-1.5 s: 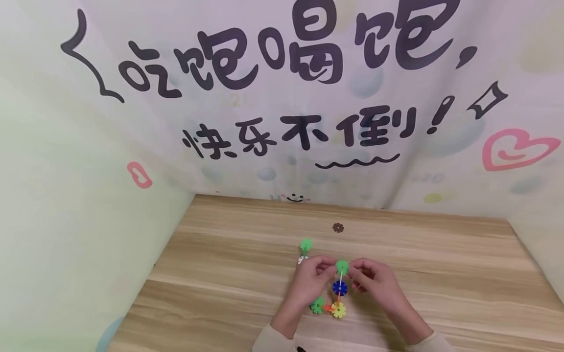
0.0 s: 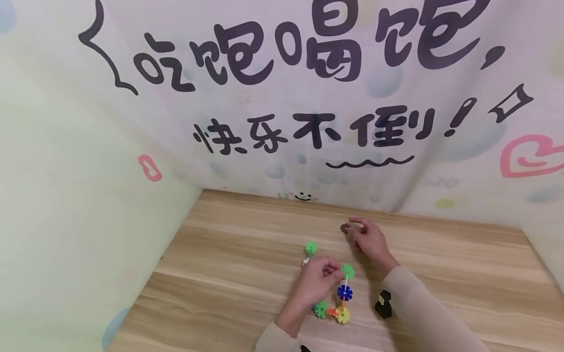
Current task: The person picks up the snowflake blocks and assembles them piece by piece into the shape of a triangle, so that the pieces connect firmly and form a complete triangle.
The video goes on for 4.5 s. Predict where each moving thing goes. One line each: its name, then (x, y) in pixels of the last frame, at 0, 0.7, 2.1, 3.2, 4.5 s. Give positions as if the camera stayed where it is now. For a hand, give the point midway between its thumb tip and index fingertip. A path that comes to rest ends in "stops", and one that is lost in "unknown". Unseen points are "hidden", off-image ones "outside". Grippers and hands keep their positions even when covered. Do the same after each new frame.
brown snowflake block: (345, 229) (347, 228) (354, 249) (354, 261) (351, 270)
right hand: (348, 224) (344, 227) (356, 247) (354, 258) (349, 265)

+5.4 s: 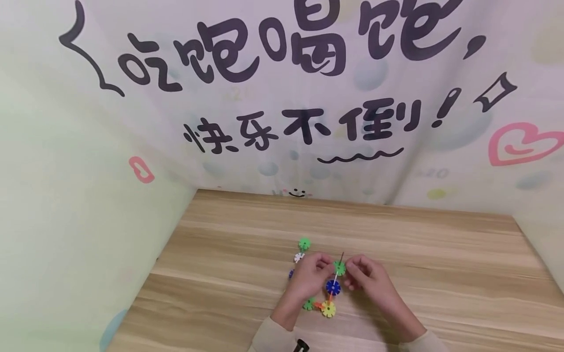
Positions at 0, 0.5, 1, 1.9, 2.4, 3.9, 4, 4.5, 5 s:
multicolored snowflake block assembly: (333, 287) (335, 288) (339, 288) (343, 288) (350, 290) (349, 292) stops
left hand: (334, 266) (319, 253) (300, 253) (311, 259) (325, 263) (327, 264) (327, 264) (327, 263) (331, 246)

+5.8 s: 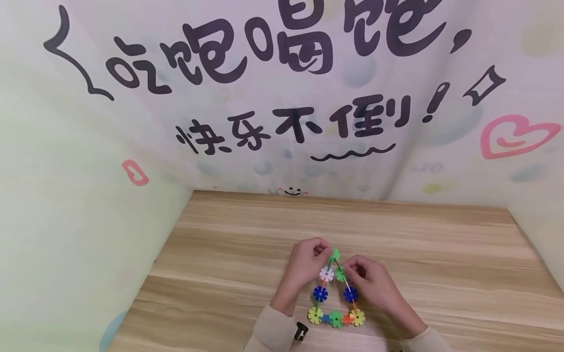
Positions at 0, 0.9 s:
brown snowflake block: (339, 265) (340, 249)
multicolored snowflake block assembly: (351, 294) (349, 276)
left hand: (332, 249) (318, 245)
right hand: (342, 269) (345, 253)

